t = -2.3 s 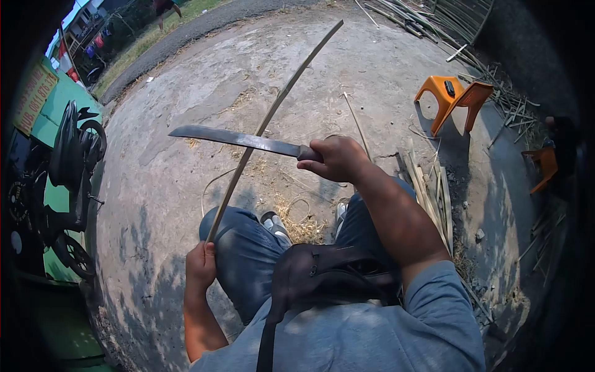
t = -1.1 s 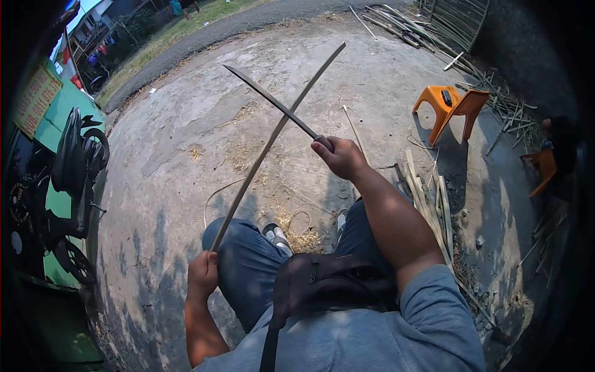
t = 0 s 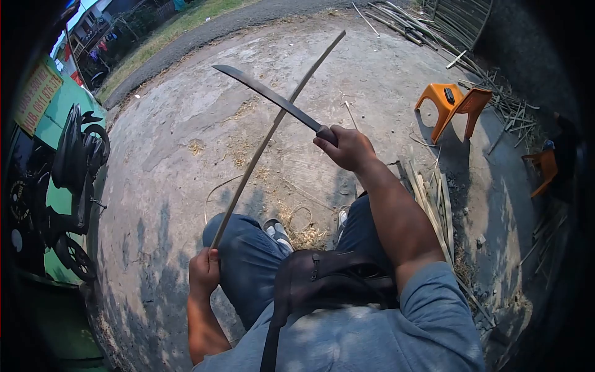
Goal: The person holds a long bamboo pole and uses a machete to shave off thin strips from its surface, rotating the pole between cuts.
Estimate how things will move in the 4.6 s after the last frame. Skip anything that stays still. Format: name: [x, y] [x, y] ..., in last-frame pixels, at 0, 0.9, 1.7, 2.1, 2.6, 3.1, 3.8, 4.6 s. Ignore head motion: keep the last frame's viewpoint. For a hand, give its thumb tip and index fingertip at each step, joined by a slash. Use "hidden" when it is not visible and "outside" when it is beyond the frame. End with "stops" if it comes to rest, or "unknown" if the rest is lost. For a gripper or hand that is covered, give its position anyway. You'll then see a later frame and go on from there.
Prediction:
machete: [277, 100] [283, 105] [249, 164] [253, 141] [236, 193] [234, 199] [233, 201] [243, 173]
long bamboo strip: [259, 153] [269, 165] [263, 176] [259, 174] [251, 168] [253, 168] [254, 172] [249, 180]
left hand: [216, 248]/[215, 259] [220, 253]/[216, 259] [222, 287]/[220, 292] stops
right hand: [315, 141]/[330, 142] [319, 148]/[333, 149] [301, 188]/[317, 176] [303, 168]/[318, 162] [296, 200]/[307, 185] [293, 206]/[306, 190] [291, 209]/[304, 193] [297, 187]/[311, 176]

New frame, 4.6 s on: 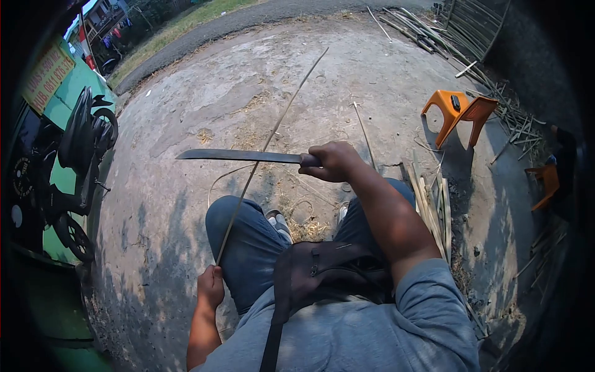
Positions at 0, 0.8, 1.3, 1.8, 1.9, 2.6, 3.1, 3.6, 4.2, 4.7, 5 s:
machete: [251, 156] [255, 139] [258, 131] [247, 145] [255, 129] [257, 126] [243, 168] [244, 173] [255, 137] [307, 78] [253, 142]
long bamboo strip: [256, 166] [259, 166] [259, 165] [258, 161] [259, 162] [257, 163] [257, 160] [261, 162] [260, 158] [263, 159] [261, 154]
right hand: [302, 174]/[316, 165] [301, 168]/[317, 161] [303, 158]/[318, 153] [299, 167]/[317, 158] [303, 156]/[321, 151] [304, 152]/[323, 149] [298, 177]/[314, 163] [297, 186]/[314, 172] [308, 164]/[326, 155] [330, 121]/[342, 130] [307, 165]/[326, 156]

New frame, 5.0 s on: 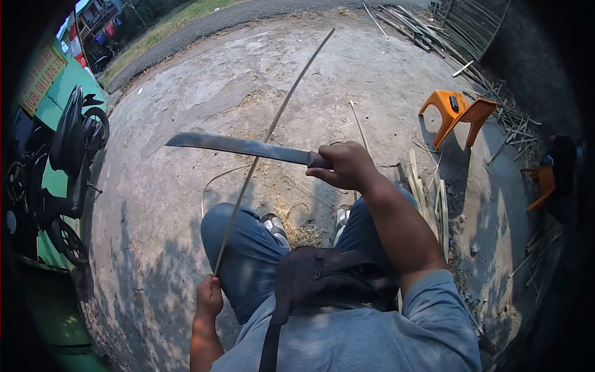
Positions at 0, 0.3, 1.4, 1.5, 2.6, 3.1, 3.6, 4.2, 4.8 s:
machete: [249, 148] [288, 86] [251, 157] [243, 169] [289, 84] [293, 82] [250, 168] [238, 186] [240, 182]
right hand: [308, 173]/[328, 163] [323, 131]/[337, 137] [312, 175]/[332, 163] [310, 175]/[328, 161] [333, 120]/[348, 122] [335, 118]/[349, 122] [311, 178]/[330, 165] [300, 189]/[315, 173] [303, 186]/[318, 171]

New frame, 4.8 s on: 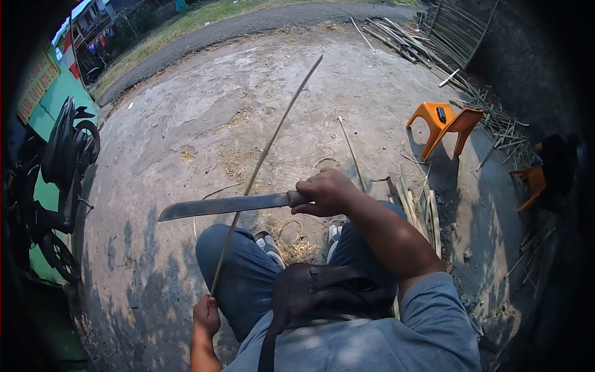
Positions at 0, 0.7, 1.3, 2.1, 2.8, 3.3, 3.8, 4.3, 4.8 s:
machete: [234, 205] [232, 225] [235, 213] [232, 221] [252, 142] [235, 195] [268, 118] [291, 96] [235, 174]
right hand: [296, 207]/[310, 191] [291, 217]/[303, 200] [292, 216]/[308, 199] [286, 218]/[300, 199] [301, 171]/[318, 167] [288, 208]/[304, 193] [310, 166]/[322, 164] [317, 145]/[328, 148] [294, 191]/[310, 179]

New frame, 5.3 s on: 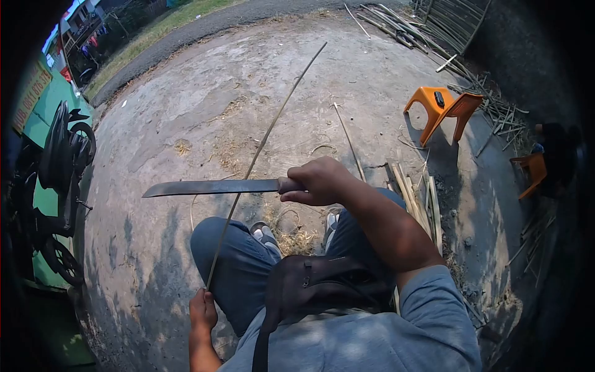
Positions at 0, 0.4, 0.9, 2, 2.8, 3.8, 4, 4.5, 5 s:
machete: [222, 187] [297, 87] [239, 129] [222, 208] [237, 143] [232, 177] [233, 161] [226, 198] [230, 177]
long bamboo strip: [249, 171] [255, 188] [244, 176] [238, 179] [233, 174] stops
right hand: [285, 200]/[300, 184] [321, 128]/[331, 137] [290, 161]/[305, 156] [282, 215]/[295, 197] [293, 169]/[305, 162] [288, 195]/[303, 184] [289, 179]/[304, 169] [284, 205]/[297, 190] [287, 195]/[301, 183]

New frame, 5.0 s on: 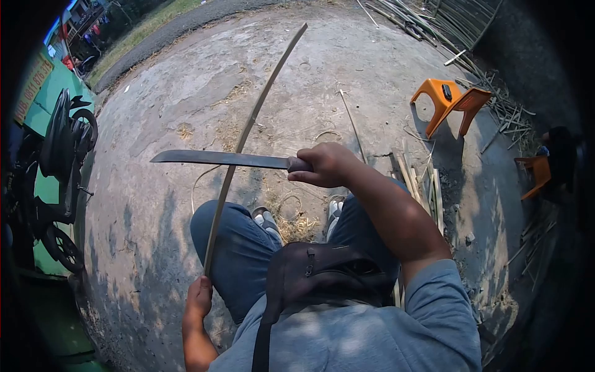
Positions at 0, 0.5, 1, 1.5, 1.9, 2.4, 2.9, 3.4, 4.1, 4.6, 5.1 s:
machete: [232, 159] [262, 96] [275, 81] [273, 104] [242, 136] [244, 138] [231, 185] [229, 184] [236, 146] [230, 160] [229, 177]
long bamboo strip: [236, 156] [236, 158] [242, 163] [235, 172] [241, 165] [239, 165] [246, 174] [246, 172] [245, 170] [247, 170] [247, 166]
left hand: [203, 275]/[209, 290] [205, 277]/[208, 288] [208, 277]/[207, 286] [214, 288]/[217, 293] [210, 286]/[209, 289] [203, 283]/[201, 293] stops
right hand: [291, 179]/[305, 167] [299, 140]/[312, 142] [307, 121]/[320, 129] [309, 132]/[326, 140] [299, 161]/[317, 152] [297, 158]/[313, 154] [285, 187]/[304, 174] [288, 183]/[306, 167] [290, 163]/[309, 154] [289, 173]/[306, 159] [286, 181]/[303, 165]

